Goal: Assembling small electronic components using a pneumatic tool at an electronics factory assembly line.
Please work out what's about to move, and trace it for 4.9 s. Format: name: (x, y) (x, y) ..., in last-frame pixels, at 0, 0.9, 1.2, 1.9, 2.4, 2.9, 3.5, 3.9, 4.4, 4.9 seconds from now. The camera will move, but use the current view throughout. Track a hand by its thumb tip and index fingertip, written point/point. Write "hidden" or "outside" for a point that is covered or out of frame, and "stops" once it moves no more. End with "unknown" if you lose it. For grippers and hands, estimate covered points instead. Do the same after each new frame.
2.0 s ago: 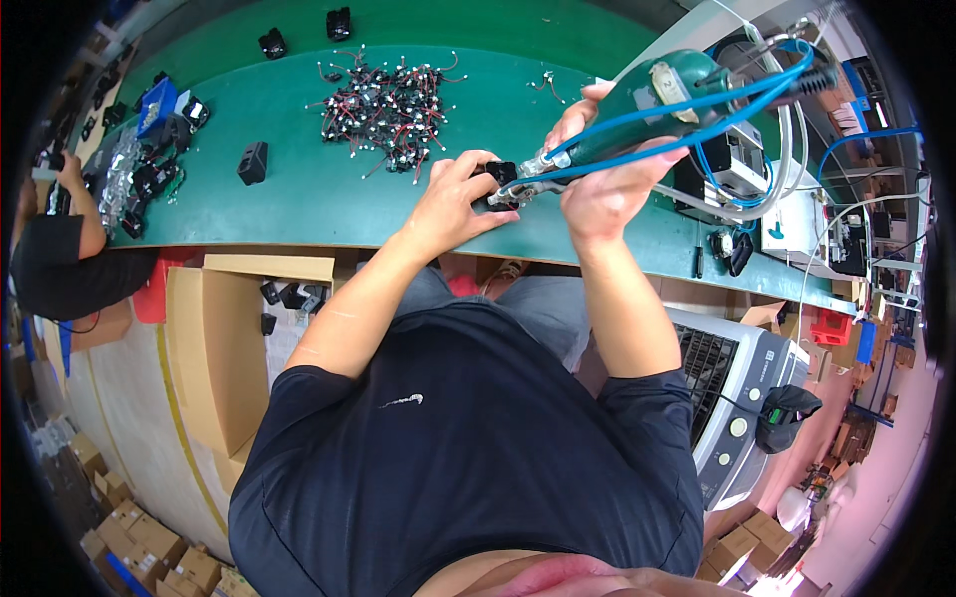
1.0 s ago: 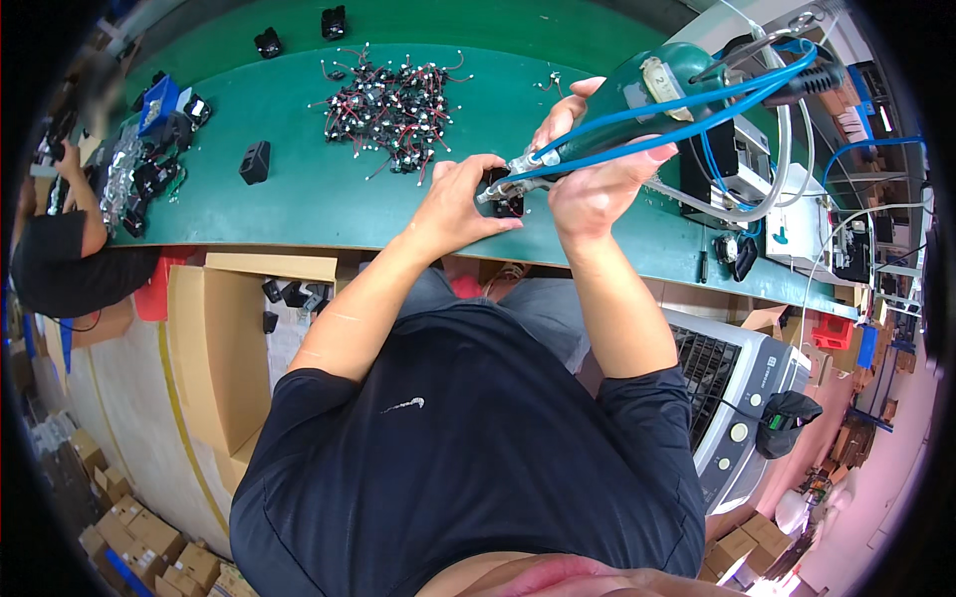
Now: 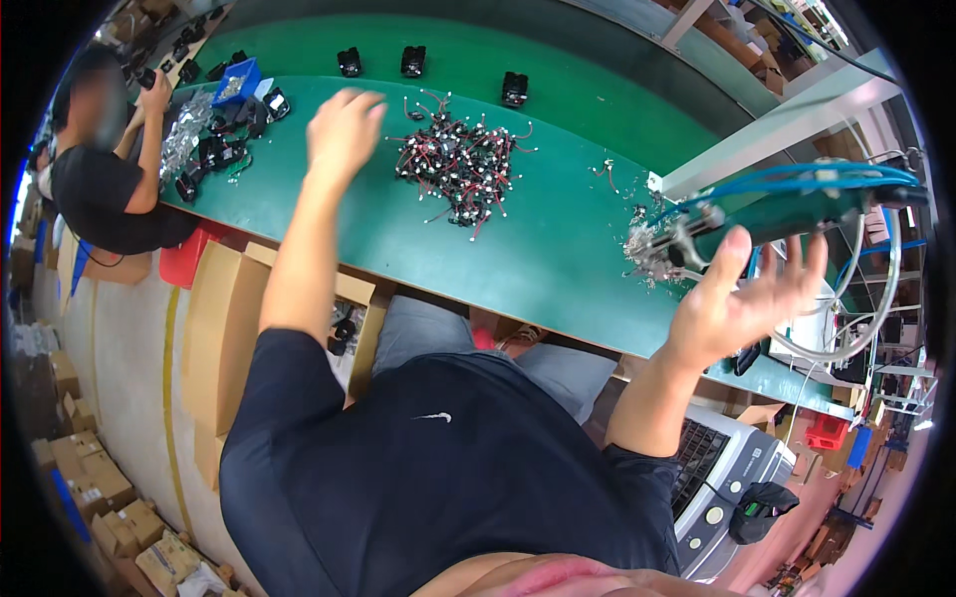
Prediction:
green pneumatic screwdriver: (769, 209) (777, 175) (777, 175) (777, 175) (777, 175) (777, 175) (768, 173) (732, 190) (712, 237) (722, 236)
black plastic housing: (334, 200) (338, 237) (407, 241) (470, 226) (483, 227) (502, 236) (557, 262) stops
small wired component: hidden (476, 204) (487, 194) (483, 242) (487, 237) (499, 241) (549, 267) (552, 267) hidden hidden
left hand: (384, 109)/(380, 97) (316, 213)/(359, 207) (386, 213)/(425, 216) (462, 209)/(476, 192) (481, 220)/(486, 197) (502, 261)/(502, 187) (548, 290)/(560, 227) (552, 295)/(563, 241) (551, 302)/(548, 267) (550, 302)/(549, 267)
right hand: (743, 237)/(793, 241) (478, 202)/(477, 200) (480, 189)/(485, 185) (488, 245)/(495, 240) (493, 246)/(500, 240) (504, 247)/(510, 240) (797, 175)/(816, 174) (794, 215)/(734, 148) (751, 301)/(680, 188) (756, 302)/(693, 190)

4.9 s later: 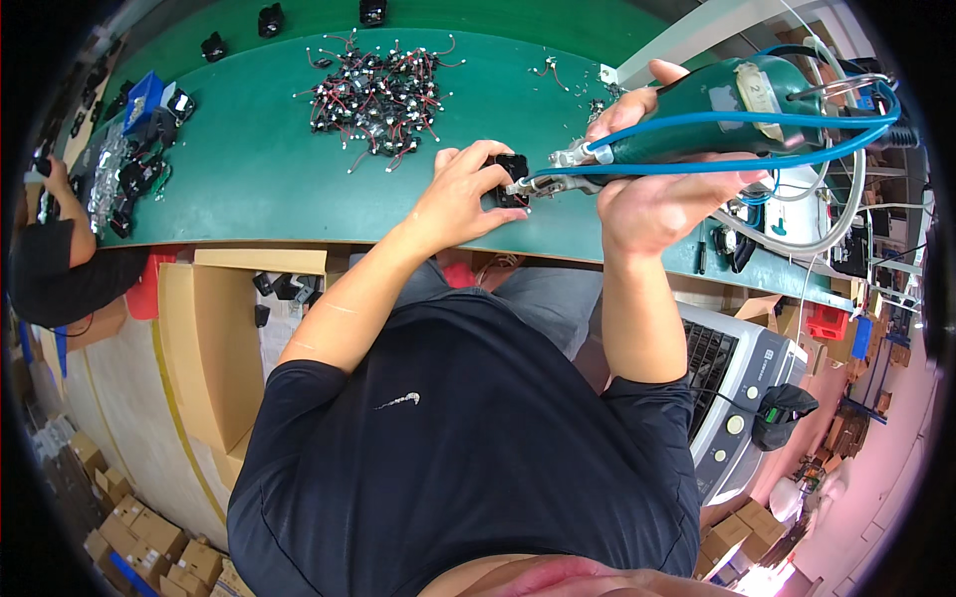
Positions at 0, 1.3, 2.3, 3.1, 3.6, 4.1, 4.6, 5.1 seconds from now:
green pneumatic screwdriver: (702, 116) (692, 114) (729, 100) (651, 92) (777, 90) (677, 2) stops
black plastic housing: (508, 181) (509, 180) (512, 183) (506, 185) (442, 10) (389, 1) stops
left hand: (516, 221)/(506, 183) (520, 218)/(507, 187) (518, 219)/(512, 161) (518, 220)/(511, 151) (452, 35)/outside (266, 73)/(259, 52) (308, 355)/(301, 350) (296, 318)/(282, 324)
right hand: (765, 191)/(657, 65) (750, 183)/(649, 69) (830, 197)/(680, 29) (710, 147)/(593, 60) (769, 81)/(783, 71) (432, 78)/(434, 55) (346, 47)/(348, 49) (298, 262)/(288, 257)

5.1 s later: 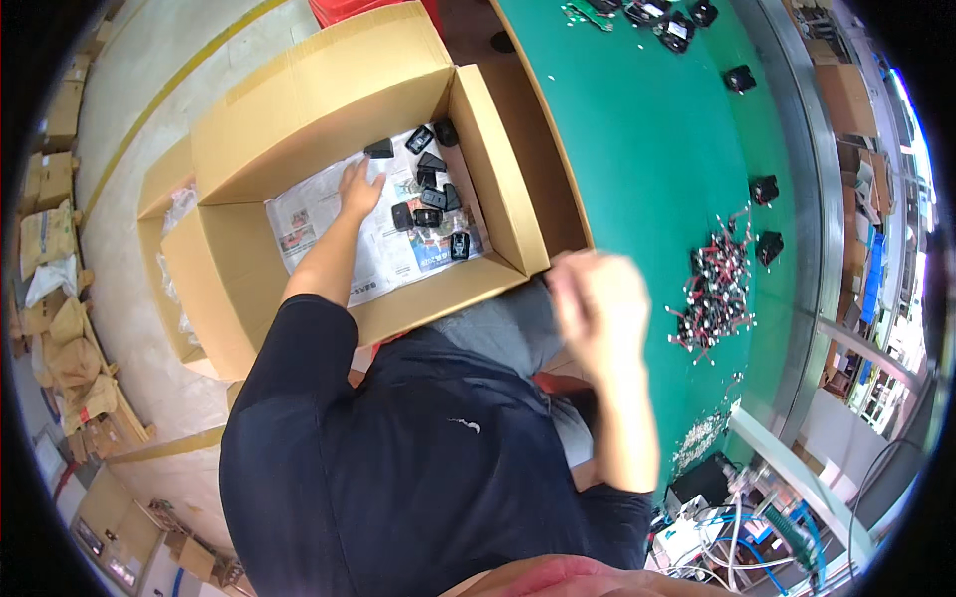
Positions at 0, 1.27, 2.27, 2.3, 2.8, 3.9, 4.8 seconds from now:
bunch of black plastic housings: (432, 206) (429, 245) (438, 263) (439, 264) (449, 265) (669, 183) (674, 177)
black plastic housing: hidden (415, 212) (415, 212) (415, 212) (415, 212) hidden (444, 220)
black plastic housing: hidden hidden hidden hidden (427, 229) hidden (469, 240)
left hand: (389, 177)/(372, 159) (413, 220)/(404, 196) (432, 246)/(424, 250) (433, 247)/(421, 252) (430, 237)/(450, 247) (671, 136)/(673, 104) (448, 257)/(445, 217)
right hand: (570, 274)/(575, 263) (459, 265)/(462, 234) (432, 246)/(449, 240) (434, 249)/(451, 242) (424, 269)/(443, 244) (709, 167)/(719, 160) (449, 257)/(465, 240)

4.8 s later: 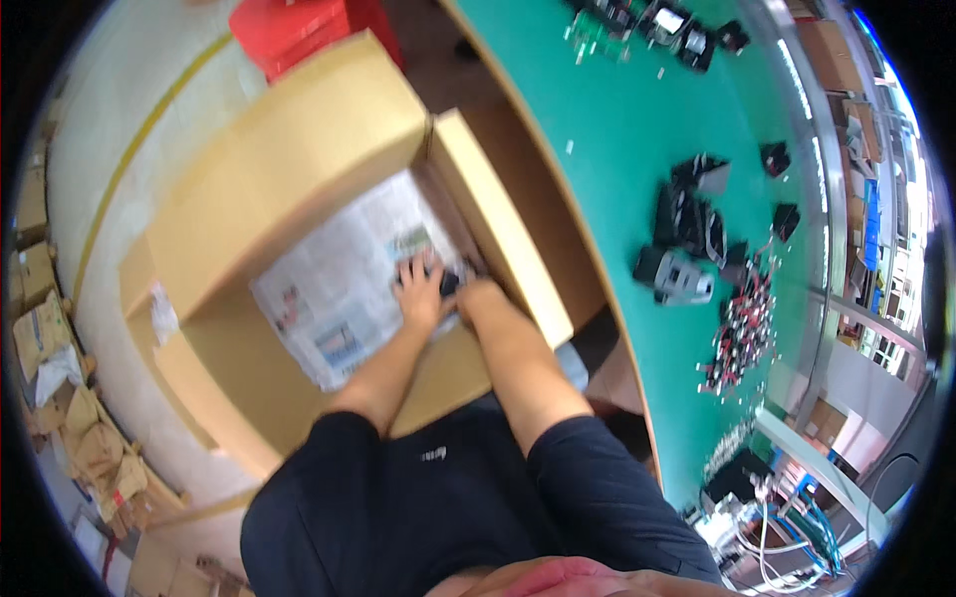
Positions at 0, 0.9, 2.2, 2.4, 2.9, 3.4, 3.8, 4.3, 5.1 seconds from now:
black plastic housing: (423, 275) (544, 200) (615, 158) (692, 319) (675, 406) (669, 417) (671, 431) stops
black plastic housing: (453, 284) (696, 273) (716, 253) stops
small wired component: hidden hidden (759, 292) (716, 402) (686, 431) (682, 424) (682, 450) (676, 449) (670, 445)
left hand: (437, 312)/(423, 273) (554, 200)/(540, 157) (611, 154)/(599, 83) (678, 327)/(697, 269) (678, 410)/(693, 373) (664, 439)/(686, 381) (675, 446)/(687, 402) (707, 404)/(687, 410) (664, 449)/(700, 394)
right hand: (438, 307)/(449, 284) (641, 326)/(668, 286) (746, 303)/(757, 281) (707, 392)/(720, 385) (696, 432)/(706, 426) (684, 429)/(684, 423) (679, 451)/(688, 449) (667, 452)/(677, 449) (669, 444)/(676, 441)

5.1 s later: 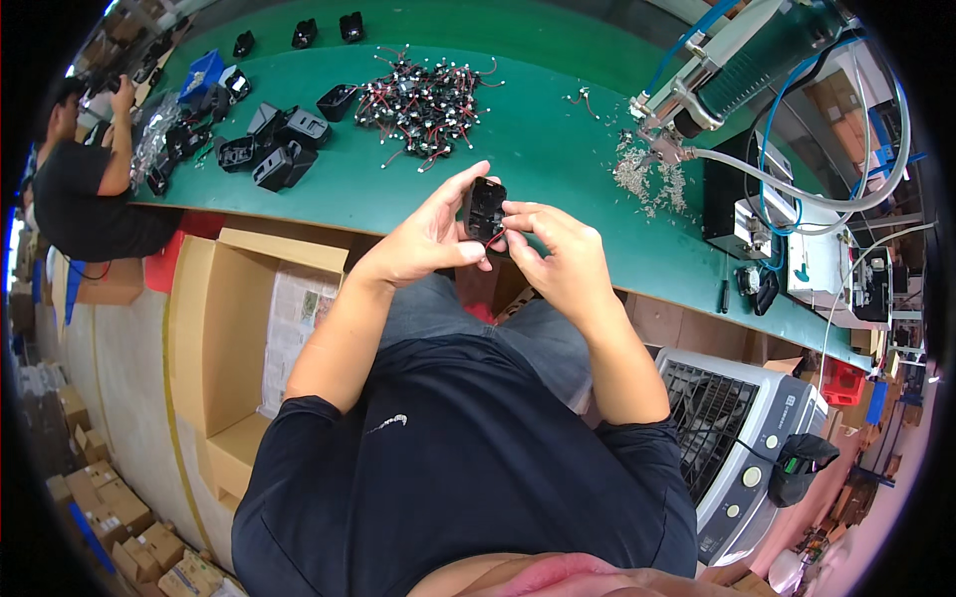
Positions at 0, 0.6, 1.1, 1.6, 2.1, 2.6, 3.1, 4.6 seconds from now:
green pneumatic screwdriver: (754, 63) (754, 63) (754, 63) (754, 63) (704, 98) (698, 103) (689, 79) (659, 79)
black plastic housing: (485, 212) (485, 211) (495, 204) (531, 173) (529, 177) (528, 178) (528, 179) (528, 187)
small wired component: (500, 233) (498, 229) (500, 222) (527, 188) (527, 193) hidden hidden hidden
left hand: (484, 241)/(490, 166) (497, 253)/(505, 175) (501, 241)/(512, 171) (526, 212)/(540, 152) (530, 217)/(526, 181) (528, 218)/(528, 182) (529, 219)/(522, 188) (532, 226)/(539, 163)
right hand: (510, 234)/(512, 223) (507, 237)/(509, 227) (509, 227)/(511, 219) (643, 151)/(668, 127) (781, 100)/(696, 36) (726, 139)/(641, 62) (737, 96)/(653, 43) (766, 103)/(628, 35)

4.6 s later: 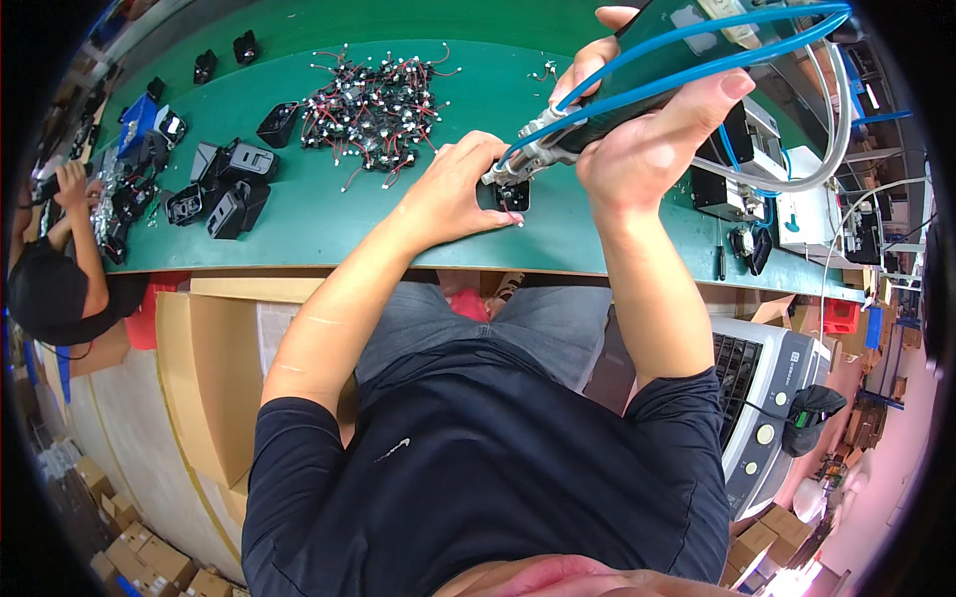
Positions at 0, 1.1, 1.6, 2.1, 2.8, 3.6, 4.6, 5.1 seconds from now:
green pneumatic screwdriver: (657, 63) (768, 63) (732, 14) stops
black plastic housing: (508, 187) (400, 3) (342, 19) stops
black plastic housing: (278, 124) (278, 124) (278, 124) (270, 121) (479, 123) (516, 144) (529, 167) (531, 162)
small wired component: hidden hidden hidden (414, 162) (528, 205) (542, 212) (530, 179) (527, 175)
left hand: (516, 221)/(513, 153) (407, 39)/outside (294, 102)/(278, 69) (284, 136)/(268, 110) (482, 117)/(485, 89) (528, 186)/(529, 112) (527, 201)/(545, 136) (525, 201)/(541, 135)
right hand: (785, 96)/(616, 11) (796, 58)/(767, 25) (730, 84)/(794, 57) (423, 171)/(418, 148) (521, 211)/(525, 194) (546, 223)/(553, 214) (533, 193)/(536, 181) (543, 182)/(550, 160)

